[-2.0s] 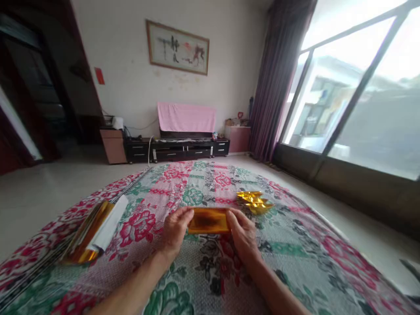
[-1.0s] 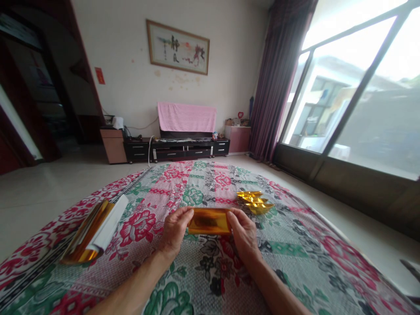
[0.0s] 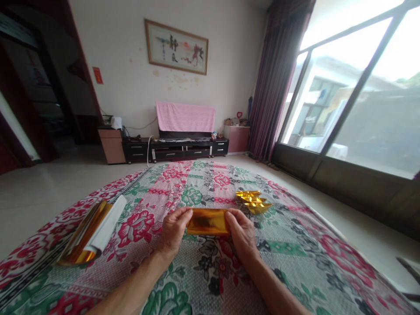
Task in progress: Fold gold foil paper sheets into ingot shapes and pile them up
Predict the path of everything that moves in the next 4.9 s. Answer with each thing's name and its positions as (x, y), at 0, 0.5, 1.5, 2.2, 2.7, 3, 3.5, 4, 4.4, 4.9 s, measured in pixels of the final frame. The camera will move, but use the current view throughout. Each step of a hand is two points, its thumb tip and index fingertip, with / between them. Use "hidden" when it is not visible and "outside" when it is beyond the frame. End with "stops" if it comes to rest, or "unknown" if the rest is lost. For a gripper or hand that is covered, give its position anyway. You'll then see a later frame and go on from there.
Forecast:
gold foil paper sheet: (207, 221) (208, 228) (208, 231) (207, 231) stops
left hand: (193, 211)/(194, 210) (190, 217)/(193, 221) (191, 219)/(193, 222) (193, 219)/(194, 222) (193, 220)/(194, 216) (193, 220)/(193, 213) (193, 221)/(193, 220) (192, 219)/(194, 221) (190, 220)/(193, 216) (189, 220)/(190, 222)
right hand: (227, 212)/(224, 216) (227, 218)/(222, 219) (226, 222)/(224, 222) (223, 220)/(220, 223) (223, 221)/(220, 223) (222, 221)/(220, 220) (222, 221)/(220, 222) (219, 221)/(217, 220) stops

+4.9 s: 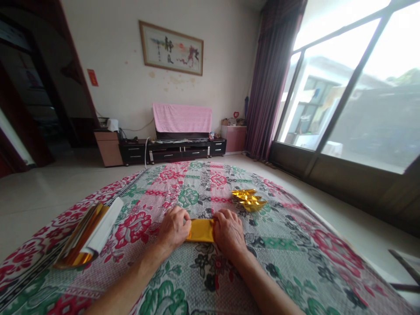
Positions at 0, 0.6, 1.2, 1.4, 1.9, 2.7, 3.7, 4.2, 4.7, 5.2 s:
gold foil paper sheet: (201, 230) (201, 224) (202, 221) (202, 221) (204, 219) (205, 219) (204, 227) stops
left hand: (186, 219)/(187, 222) (191, 213)/(191, 213) (191, 210)/(192, 212) (191, 210)/(192, 212) (191, 210)/(191, 213) (191, 210)/(191, 212) (187, 217)/(188, 222) stops
right hand: (217, 220)/(214, 218) (221, 219)/(216, 218) (222, 213)/(219, 214) (223, 213)/(219, 213) (223, 213)/(220, 210) (223, 211)/(223, 207) (221, 216)/(216, 213) stops

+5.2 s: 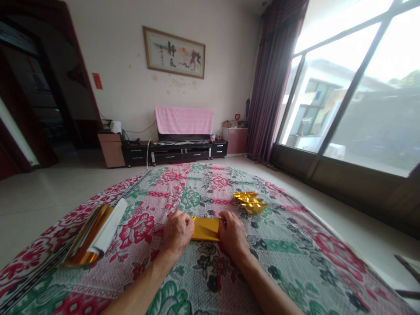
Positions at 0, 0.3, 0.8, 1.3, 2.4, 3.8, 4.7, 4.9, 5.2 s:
left hand: (189, 219)/(190, 225) (189, 218)/(190, 225) (190, 218)/(190, 224) (191, 219)/(190, 224) (198, 222)/(199, 229) (203, 236)/(201, 225) (205, 236)/(200, 228) (208, 235)/(200, 227) (204, 237)/(200, 228)
right hand: (223, 220)/(219, 217) (224, 221)/(219, 216) (222, 222)/(219, 220) (223, 222)/(219, 217) (217, 225)/(215, 231) (225, 239)/(216, 229) (217, 237)/(213, 235) stops

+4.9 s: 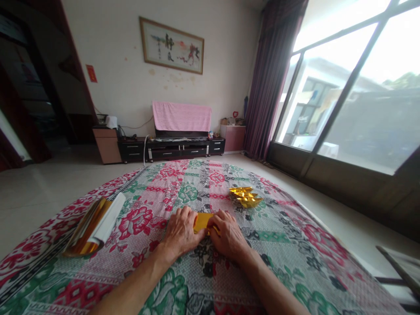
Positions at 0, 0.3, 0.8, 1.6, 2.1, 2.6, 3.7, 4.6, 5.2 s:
gold foil paper sheet: (203, 222) (203, 222) (200, 223) (201, 223) (204, 223) (202, 215) (198, 236) (202, 225) (202, 227)
left hand: (204, 227)/(197, 219) (200, 229)/(197, 220) (185, 230)/(190, 217) (192, 224)/(203, 217) (195, 231)/(198, 234) (193, 210)/(191, 213) (195, 232)/(204, 228) (188, 226)/(195, 218) (187, 228)/(197, 209)
right hand: (212, 228)/(209, 227) (213, 228)/(209, 227) (213, 229)/(209, 227) (214, 229)/(209, 227) (216, 236)/(211, 232) (214, 220)/(213, 226) (208, 221)/(203, 218) (218, 222)/(214, 206) (219, 223)/(213, 216)

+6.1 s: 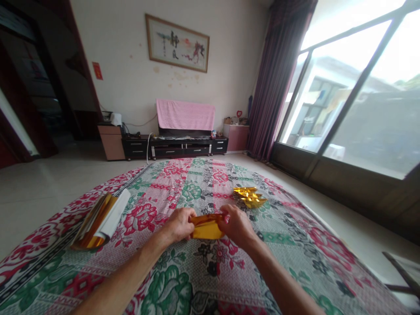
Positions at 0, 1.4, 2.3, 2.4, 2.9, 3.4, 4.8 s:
left hand: (191, 227)/(197, 224) (195, 223)/(199, 221) (189, 221)/(194, 220) (188, 222)/(194, 220) (188, 225)/(195, 226) (188, 227)/(195, 229) (185, 229)/(194, 235)
right hand: (224, 220)/(220, 212) (222, 222)/(219, 219) (224, 222)/(222, 223) (224, 222)/(222, 223) (220, 229)/(218, 226) (222, 223)/(218, 227) (220, 230)/(218, 232)

